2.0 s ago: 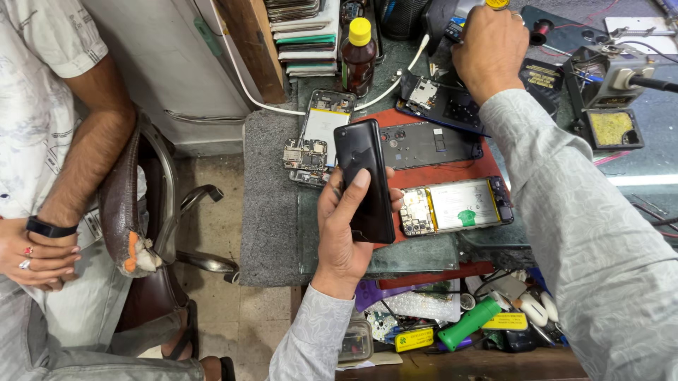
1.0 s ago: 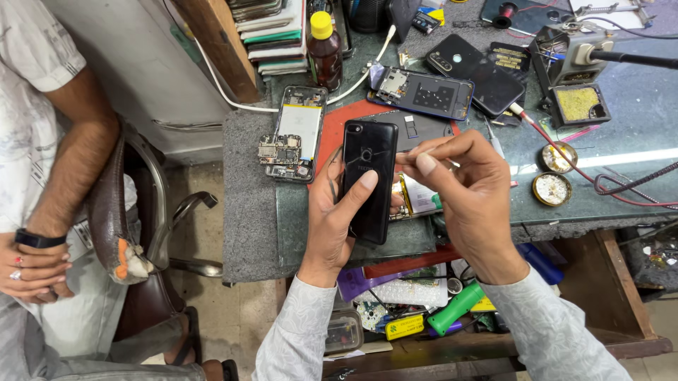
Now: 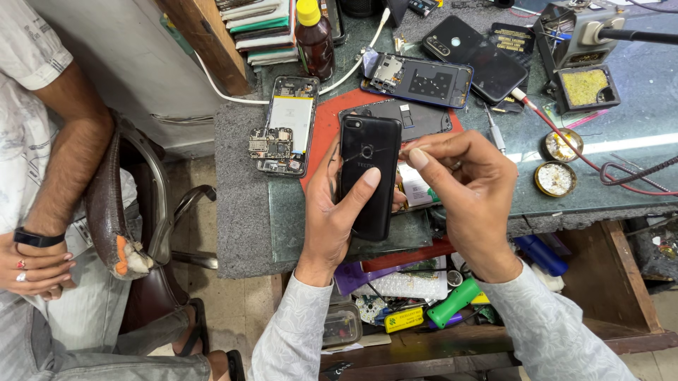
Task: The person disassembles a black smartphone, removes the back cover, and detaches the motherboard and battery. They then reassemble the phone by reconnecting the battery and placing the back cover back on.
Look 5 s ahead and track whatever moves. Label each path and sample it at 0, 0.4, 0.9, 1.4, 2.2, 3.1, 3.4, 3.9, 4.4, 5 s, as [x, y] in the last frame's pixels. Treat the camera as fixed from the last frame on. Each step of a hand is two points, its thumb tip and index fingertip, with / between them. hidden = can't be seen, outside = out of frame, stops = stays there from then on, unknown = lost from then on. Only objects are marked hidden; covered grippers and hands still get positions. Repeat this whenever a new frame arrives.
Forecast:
black smartphone: [368, 176] [345, 170] [342, 174] [342, 176] [356, 182] [327, 174] [314, 171] [255, 167] [300, 165] [323, 156]
black phone back cover: [368, 176] [345, 170] [342, 174] [342, 176] [356, 182] [327, 174] [314, 171] [255, 167] [302, 164] [326, 155]
thin metal SIM ejector pin: [407, 151] [453, 129] hidden hidden hidden hidden hidden hidden hidden hidden
small black SIM tray: hidden hidden hidden hidden [391, 152] [361, 135] [368, 131] hidden hidden hidden
left hand: [375, 171]/[374, 137] [350, 165]/[342, 132] [350, 170]/[340, 133] [350, 172]/[334, 126] [360, 185]/[344, 124] [334, 179]/[299, 121] [319, 174]/[286, 121] [213, 174]/[238, 124] [282, 162]/[279, 121] [312, 161]/[294, 119]
right hand: [416, 157]/[425, 158] [463, 131]/[469, 126] [456, 134]/[465, 110] [377, 151]/[377, 121] [391, 163]/[412, 119] [373, 130]/[373, 130] [387, 125]/[389, 124] [329, 194]/[328, 185] [322, 225]/[322, 172] [359, 209]/[354, 163]

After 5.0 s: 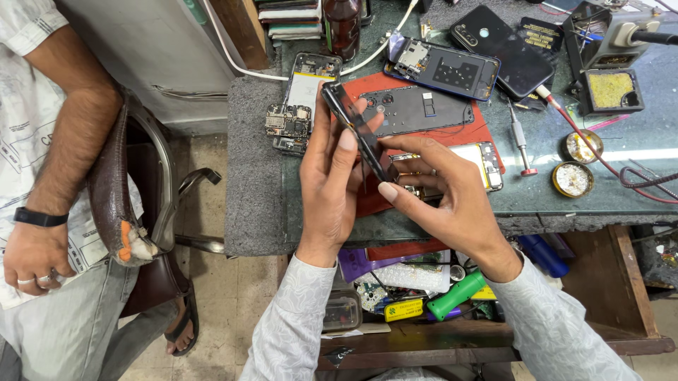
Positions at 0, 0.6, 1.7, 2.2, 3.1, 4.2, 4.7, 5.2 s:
black smartphone: [356, 132] [372, 132] [386, 150] [392, 150] [379, 156] [391, 135] [407, 136] [405, 133]
black phone back cover: [359, 132] [374, 131] [386, 149] [391, 147] [381, 153] [448, 92] [594, 46] [513, 76]
left hand: [346, 136]/[326, 92] [352, 146]/[356, 97] [314, 144]/[361, 146] [316, 157]/[368, 149] [327, 156]/[373, 150] [324, 139]/[376, 115] [395, 161]/[395, 126] [388, 154]/[397, 122]
right hand: [388, 189]/[387, 143] [387, 194]/[397, 130] [428, 155]/[451, 139] [428, 149]/[460, 132] [429, 153]/[449, 146] [487, 123]/[495, 111] [577, 93]/[595, 82] [532, 111]/[530, 104]

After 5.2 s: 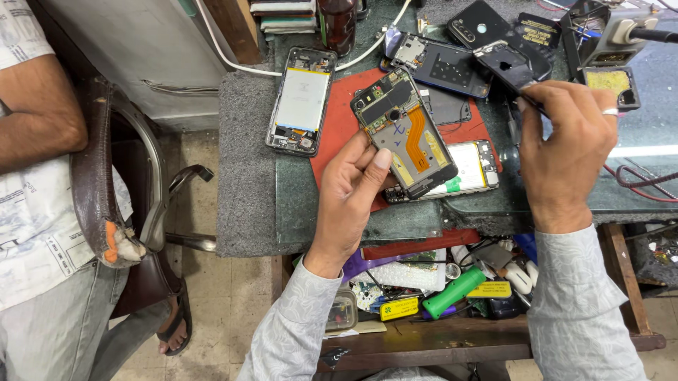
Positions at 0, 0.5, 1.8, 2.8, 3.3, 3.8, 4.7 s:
black smartphone: [404, 132] [402, 133] [403, 144] [405, 143] [404, 143] [376, 129] [376, 136]
black phone back cover: [513, 74] [517, 79] [517, 79] [517, 79] [517, 79] [517, 79] [570, 33]
left hand: [386, 154]/[395, 121] [381, 151]/[391, 119] [367, 147]/[359, 135] [380, 153]/[371, 147] [377, 153]/[349, 123] [365, 138]/[361, 127] [366, 142]/[360, 130]
right hand: [532, 110]/[531, 103] [527, 106]/[523, 101] [417, 174]/[416, 145] [419, 176]/[418, 149] [419, 176]/[418, 149] [519, 114]/[526, 108] [568, 95]/[573, 95]

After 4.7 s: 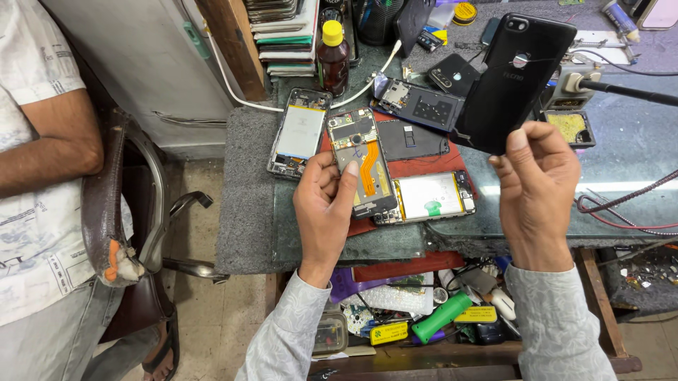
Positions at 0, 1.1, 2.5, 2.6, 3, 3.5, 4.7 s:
black smartphone: [361, 162] [357, 161] [353, 160] [353, 161] [354, 159] [356, 159] [345, 155]
black phone back cover: [513, 85] [482, 93] [462, 100] [459, 100] [453, 104] [451, 105] [493, 89]
left hand: [353, 167]/[348, 157] [349, 167]/[345, 157] [343, 170]/[340, 154] [343, 169]/[341, 155] [344, 168]/[341, 153] [346, 168]/[342, 152] [335, 166]/[332, 152]
right hand: [516, 132]/[520, 132] [479, 148]/[485, 145] [455, 159]/[461, 153] [455, 160]/[461, 157] [453, 159]/[458, 155] [454, 160]/[458, 155] [485, 146]/[493, 146]

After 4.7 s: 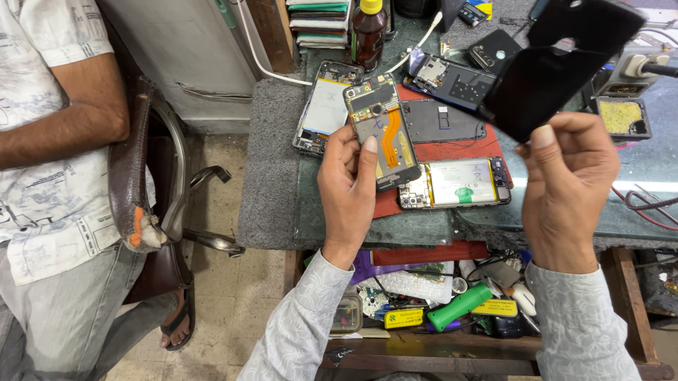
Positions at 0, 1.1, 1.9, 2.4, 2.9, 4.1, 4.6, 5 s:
black smartphone: [381, 131] [387, 134] [387, 158] [388, 154] [383, 149] [386, 141] [429, 163] [432, 164]
black phone back cover: [559, 64] [507, 95] stops
left hand: [371, 142]/[367, 128] [381, 150]/[370, 126] [388, 146]/[377, 141] [378, 140]/[378, 140] [367, 146]/[371, 130] [376, 152]/[371, 121] [415, 164]/[421, 138] [418, 163]/[411, 148]
right hand: [540, 129]/[549, 129] [544, 128]/[542, 118] [461, 163]/[466, 137] [452, 163]/[458, 137] [450, 165]/[458, 136] [451, 161]/[462, 133] [444, 175]/[471, 120] [447, 176]/[473, 149]

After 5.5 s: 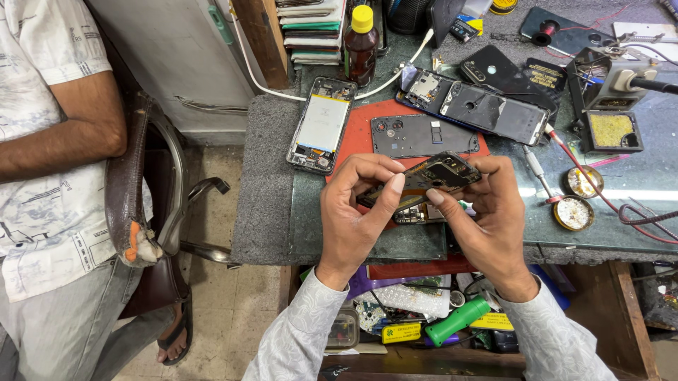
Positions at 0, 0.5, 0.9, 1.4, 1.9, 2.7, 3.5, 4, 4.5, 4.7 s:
left hand: [399, 179]/[390, 180] [394, 179]/[384, 166] [403, 180]/[401, 159] [406, 180]/[407, 158] [408, 179]/[403, 158] [406, 180]/[404, 160] [406, 181]/[404, 161] [408, 181]/[405, 161] [406, 179]/[400, 151] [407, 179]/[400, 153]

